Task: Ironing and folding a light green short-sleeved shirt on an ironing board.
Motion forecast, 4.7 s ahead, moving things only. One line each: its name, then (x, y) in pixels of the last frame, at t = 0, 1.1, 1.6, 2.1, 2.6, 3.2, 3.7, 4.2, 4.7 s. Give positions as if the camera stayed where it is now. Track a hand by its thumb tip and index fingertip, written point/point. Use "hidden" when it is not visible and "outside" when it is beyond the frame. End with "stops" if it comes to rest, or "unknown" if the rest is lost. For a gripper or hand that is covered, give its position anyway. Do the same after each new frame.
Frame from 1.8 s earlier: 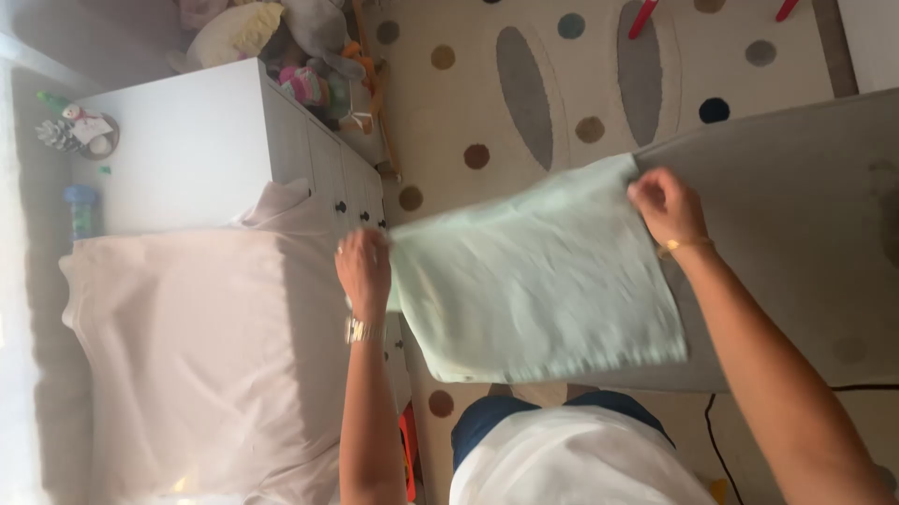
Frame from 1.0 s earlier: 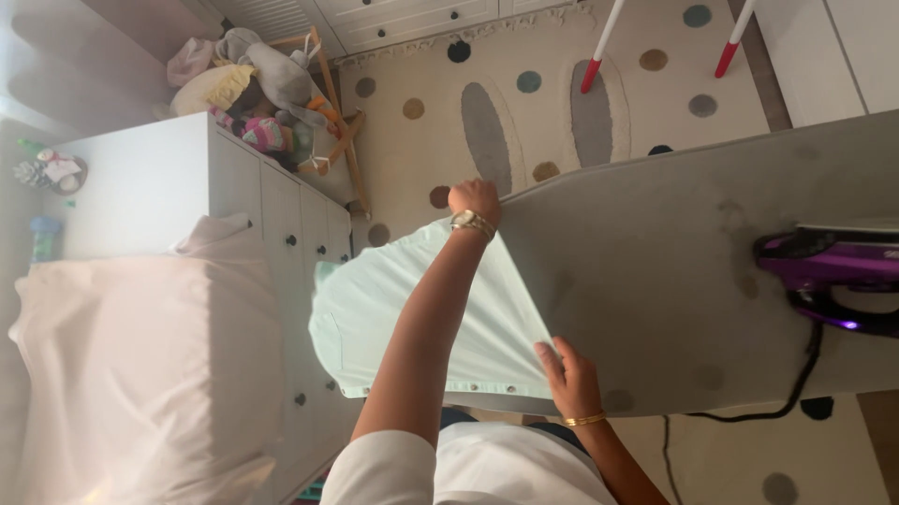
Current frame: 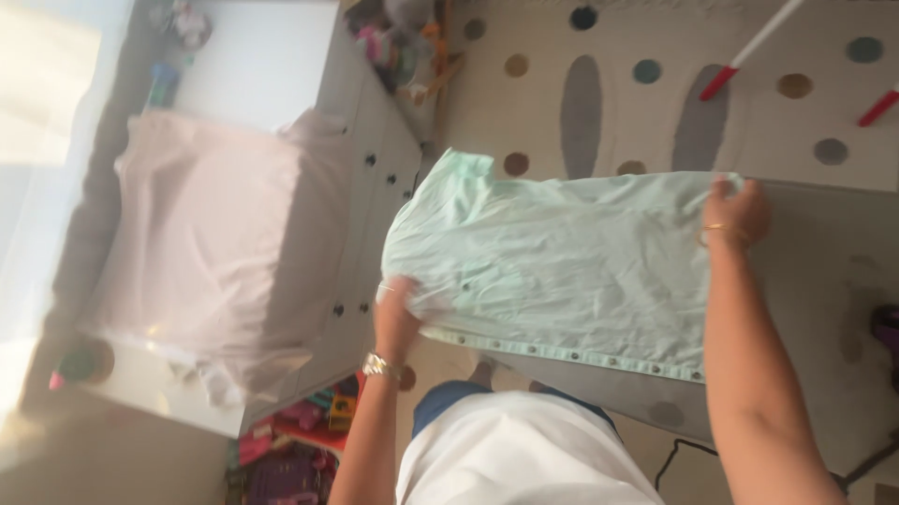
light green short-sleeved shirt: (562, 267) (584, 232) (573, 249) (517, 264) (520, 260) (533, 251) (533, 249) (517, 246) (527, 246)
purple and black steam iron: (888, 337) (888, 337) (888, 337) (888, 337) (888, 337) (888, 337) (839, 300) (748, 341) (757, 330)
left hand: (430, 306)/(418, 289) (480, 346)/(481, 332) (480, 264)/(475, 253) (707, 187)/(690, 183) (710, 179)/(699, 176) (678, 287)/(676, 241) (376, 292)/(359, 301) (371, 299)/(379, 297) (368, 299)/(373, 315)
right hand: (711, 176)/(736, 191) (742, 171)/(756, 181) (771, 299)/(781, 327) (726, 335)/(731, 340) (737, 336)/(739, 351) (864, 387)/outside outside/(895, 326) (774, 299)/(769, 331) (775, 296)/(777, 328)

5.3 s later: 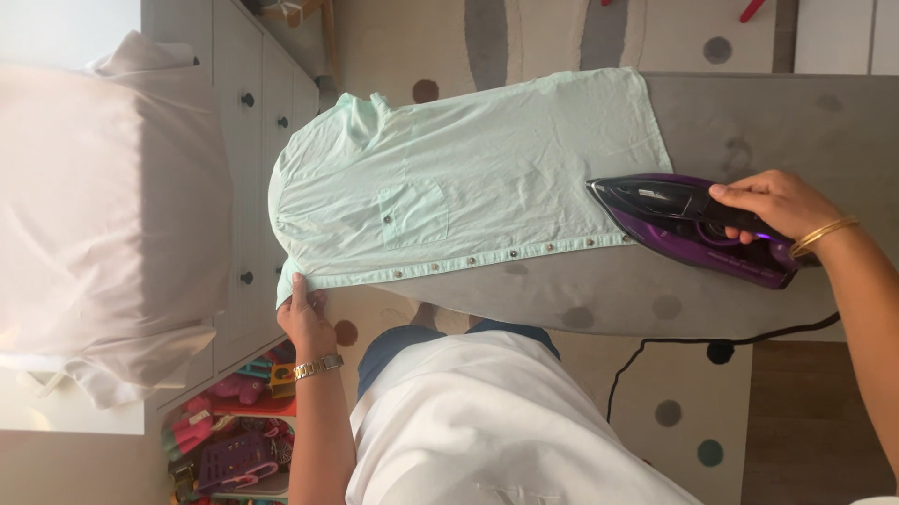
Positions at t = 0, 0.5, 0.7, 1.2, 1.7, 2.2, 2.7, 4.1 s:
light green short-sleeved shirt: (466, 182) (469, 181) (469, 180) (466, 179) (459, 176) (454, 172) stops
purple and black steam iron: (695, 224) (670, 194) (649, 190) (603, 196) (554, 202) (510, 207) (465, 217) (482, 210)
left hand: (295, 275)/(305, 285) (293, 283)/(304, 287) (292, 283)/(303, 288) (291, 285)/(306, 295) (336, 280)/(342, 294) (326, 283)/(331, 297) (294, 290)/(301, 299) (299, 292)/(306, 295)
right hand: (713, 190)/(714, 213) (665, 192)/(680, 192) (639, 183)/(658, 186) (586, 200)/(601, 195) (523, 206)/(544, 204) (473, 217)/(495, 211) (418, 225)/(442, 218) (442, 243)/(443, 204)

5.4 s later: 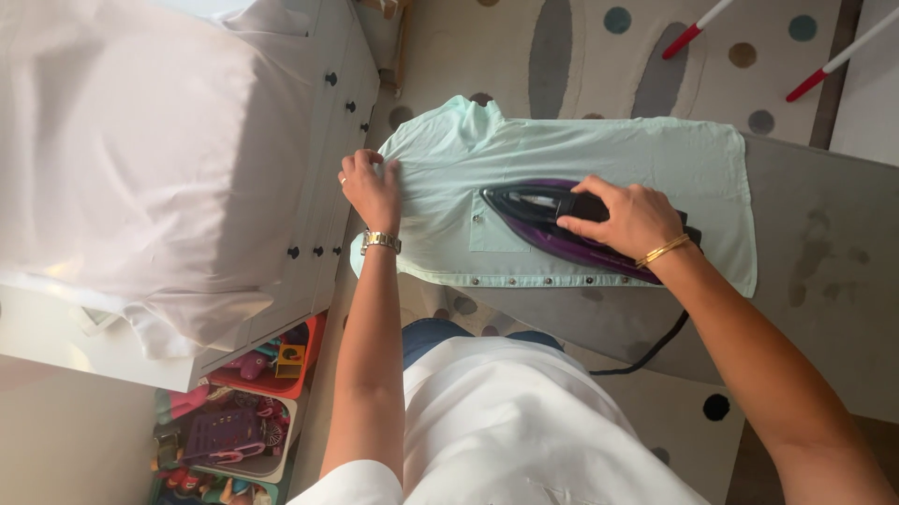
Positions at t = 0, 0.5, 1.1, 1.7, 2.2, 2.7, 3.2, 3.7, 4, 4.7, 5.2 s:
light green short-sleeved shirt: (565, 189) (559, 190) (544, 207) (544, 208) (541, 206) (536, 196) (522, 192) (520, 193) (522, 193) (547, 209) (560, 209)
purple and black steam iron: (583, 224) (572, 202) (494, 168) (444, 172) (467, 170) (472, 160) (437, 154) (417, 171) (418, 150) (563, 169) (654, 264)
left hand: (395, 163)/(377, 159) (379, 154)/(371, 159) (371, 150)/(363, 156) (363, 247)/(376, 261) (384, 259)/(384, 260) (381, 269)/(387, 275) (375, 268)/(384, 275) (373, 275)/(381, 283) (373, 278)/(383, 284) (371, 262)/(345, 255) (381, 205)/(363, 197)
right hand: (561, 226)/(581, 195) (546, 200)/(567, 170) (472, 179)/(483, 144) (420, 142)/(415, 150) (448, 141)/(445, 147) (451, 147)/(446, 154) (421, 175)/(417, 176) (413, 204)/(408, 203) (405, 160)/(412, 160) (571, 182)/(562, 134) (642, 281)/(648, 244)

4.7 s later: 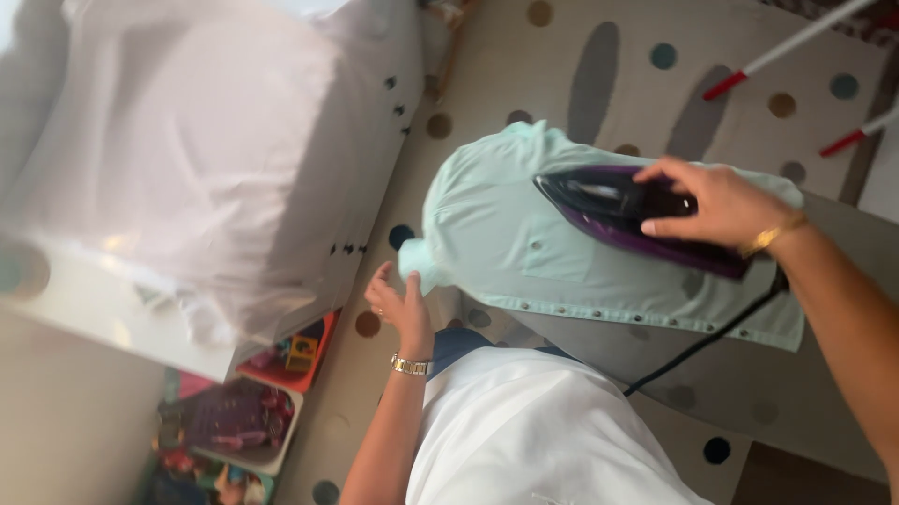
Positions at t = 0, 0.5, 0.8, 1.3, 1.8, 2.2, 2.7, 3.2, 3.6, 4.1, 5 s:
light green short-sleeved shirt: (604, 250) (615, 250) (614, 251) (631, 259) (610, 257) (625, 257) (661, 265) (607, 260) (607, 259) (606, 259) (579, 256)
purple and black steam iron: (639, 217) (713, 324) (725, 297) (801, 264) outside outside (829, 330) (777, 295) (782, 301) (818, 315) (752, 312)
left hand: (417, 275)/(390, 264) (437, 220)/(419, 209) (442, 226)/(415, 213) (563, 305)/(577, 298) (756, 369)/(755, 365) (762, 379)/(783, 371) (485, 280)/(458, 265) (399, 282)/(391, 280) (397, 287)/(390, 286) (396, 242)/(396, 244) (373, 241)/(388, 247)
right hand: (647, 232)/(642, 181) (700, 340)/(707, 302) (710, 300)/(724, 267) (792, 263)/(810, 235) outside outside (825, 316)/(808, 308) (770, 273)/(759, 269) (774, 279)/(764, 279) (833, 296)/(824, 291) (729, 324)/(745, 280)

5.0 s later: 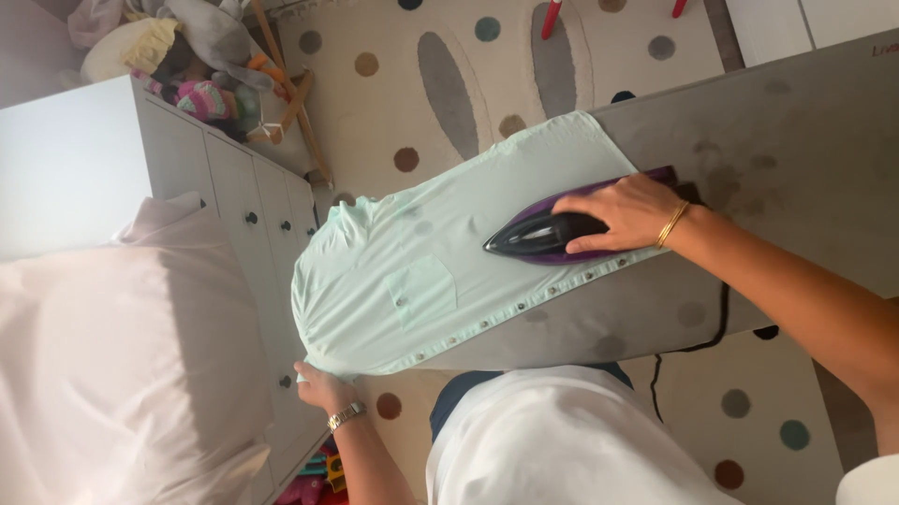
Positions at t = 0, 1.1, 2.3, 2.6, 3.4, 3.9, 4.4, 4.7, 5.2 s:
purple and black steam iron: (587, 224) (595, 230) (575, 229) (610, 195) (665, 103) (769, 167) (764, 185) stops
left hand: (296, 360)/(317, 354) (324, 378)/(303, 407) (504, 336)/(508, 312) (518, 341)/(516, 315) (501, 346)/(494, 322) (382, 396)/(374, 373) (379, 407)/(357, 380) (351, 417)/(352, 413) (303, 385)/(286, 398)
right hand: (574, 248)/(568, 201) (588, 256)/(574, 217) (562, 251)/(548, 213) (591, 209)/(586, 172) (660, 101)/(693, 69) (824, 182)/(822, 182) (648, 232)/(675, 226) (671, 239)/(683, 239) (645, 272)/(667, 276)

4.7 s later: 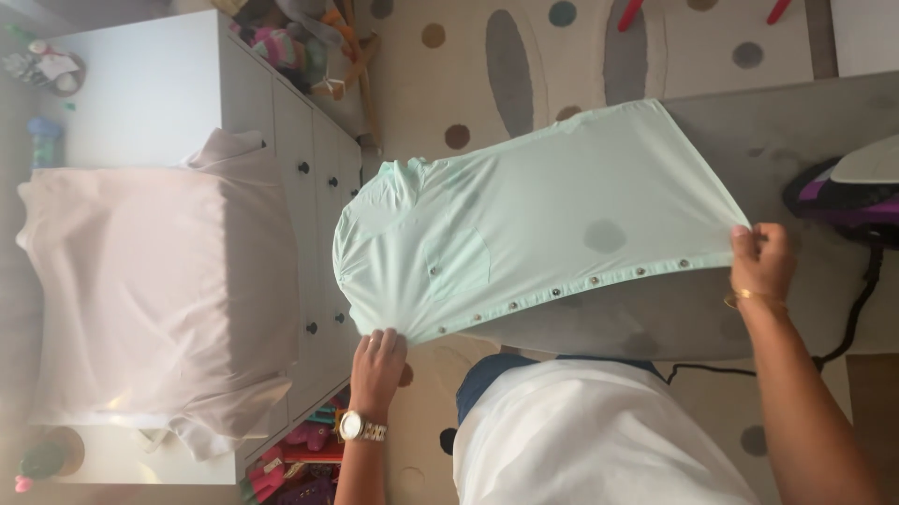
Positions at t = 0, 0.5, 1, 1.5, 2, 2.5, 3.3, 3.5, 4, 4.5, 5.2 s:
light green short-sleeved shirt: (537, 224) (523, 231) (508, 237) (506, 235) (496, 247) (493, 242) (493, 241) (492, 229) (518, 223) (504, 236) (490, 237)
purple and black steam iron: (850, 196) (850, 196) (850, 196) (850, 196) (850, 196) (850, 196) (850, 196) (850, 196) (850, 196) (710, 135) (544, 174)
left hand: (396, 351)/(398, 347) (357, 312)/(339, 321) (321, 313)/(319, 321) (387, 324)/(390, 313) (395, 355)/(381, 345) (317, 267)/(322, 278) (595, 97)/(592, 104) (595, 81)/(593, 89) (689, 180)/(659, 139) (657, 301)/(656, 301) (493, 278)/(487, 269)
right hand: (739, 229)/(750, 232) (706, 259)/(727, 266) (675, 235)/(686, 237) (676, 248)/(687, 254) (672, 289)/(684, 291) (605, 157)/(617, 168) (663, 292)/(677, 304) (677, 296)/(693, 320) (856, 243)/outside (766, 89)/(776, 133) (506, 147)/(535, 168)

